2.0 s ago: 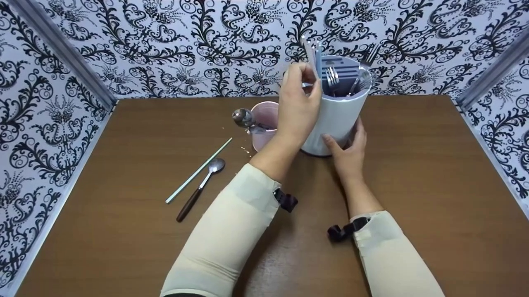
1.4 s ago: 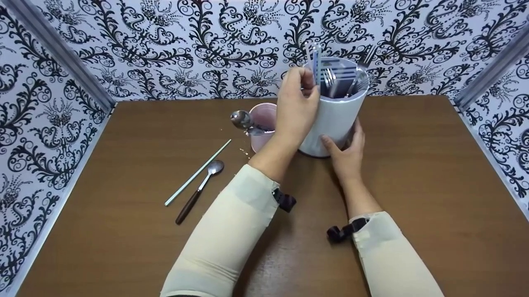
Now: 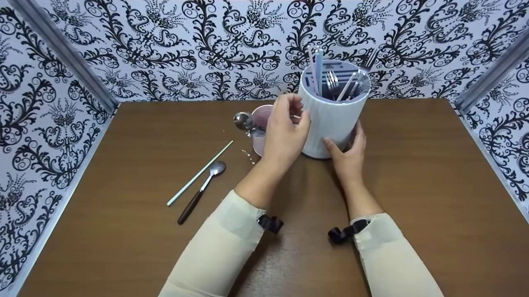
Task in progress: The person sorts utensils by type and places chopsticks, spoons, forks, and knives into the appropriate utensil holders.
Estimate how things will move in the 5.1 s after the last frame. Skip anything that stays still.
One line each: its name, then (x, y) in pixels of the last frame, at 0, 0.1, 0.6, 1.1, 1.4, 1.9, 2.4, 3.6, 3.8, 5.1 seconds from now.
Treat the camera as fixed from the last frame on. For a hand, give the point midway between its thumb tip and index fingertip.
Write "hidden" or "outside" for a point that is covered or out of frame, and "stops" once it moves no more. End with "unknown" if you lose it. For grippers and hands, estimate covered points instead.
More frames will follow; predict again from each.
metal spoon with dark brown handle: (203, 189) (203, 189) (203, 189) (203, 189) (203, 189) (203, 189) (203, 189) (215, 169) (214, 170) (215, 175)
left hand: (307, 108) (304, 111) (292, 127) (280, 139) (275, 145) (264, 145) (252, 147) (219, 167) (216, 173) (212, 188)

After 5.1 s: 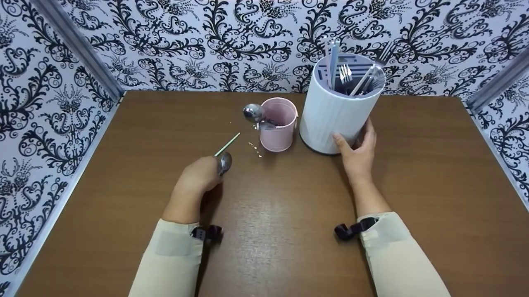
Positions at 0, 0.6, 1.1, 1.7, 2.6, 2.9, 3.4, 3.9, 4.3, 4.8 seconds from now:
metal spoon with dark brown handle: (222, 167) (221, 164) (224, 148) (225, 124) (259, 106) (261, 109) stops
left hand: (219, 180) (220, 173) (226, 155) (229, 120) (259, 100) (261, 103) (264, 106) (266, 113) (262, 114) (252, 115)
right hand: (353, 128) (358, 133) (341, 137) (299, 135) (290, 132) stops

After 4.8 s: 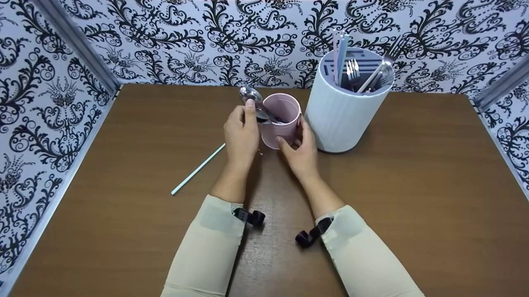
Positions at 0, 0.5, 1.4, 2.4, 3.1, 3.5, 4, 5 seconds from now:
mint green chopstick: (206, 161) (206, 161) (206, 161) (206, 161) (206, 161) (217, 153) (219, 152) (224, 146)
left hand: (254, 112) (250, 113) (235, 117) (228, 132) (215, 149) (210, 153) (210, 155) (215, 156)

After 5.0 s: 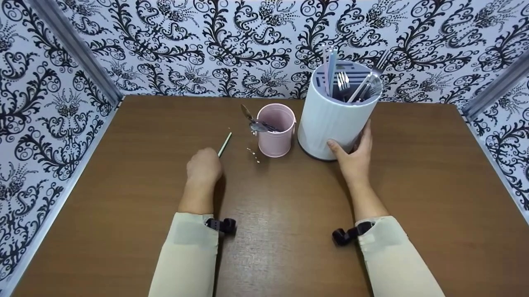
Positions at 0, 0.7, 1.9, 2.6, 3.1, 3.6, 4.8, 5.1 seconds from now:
mint green chopstick: (221, 152) (221, 145) (236, 131) (268, 93) (290, 56) (311, 59) (332, 69) (347, 84)
left hand: (213, 164) (219, 156) (235, 132) (270, 97) (296, 63) (313, 65) (332, 84) (331, 86)

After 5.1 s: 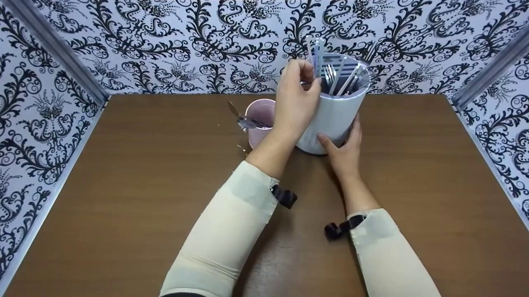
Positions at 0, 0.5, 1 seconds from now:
left hand: (318, 79) (314, 84) (303, 92)

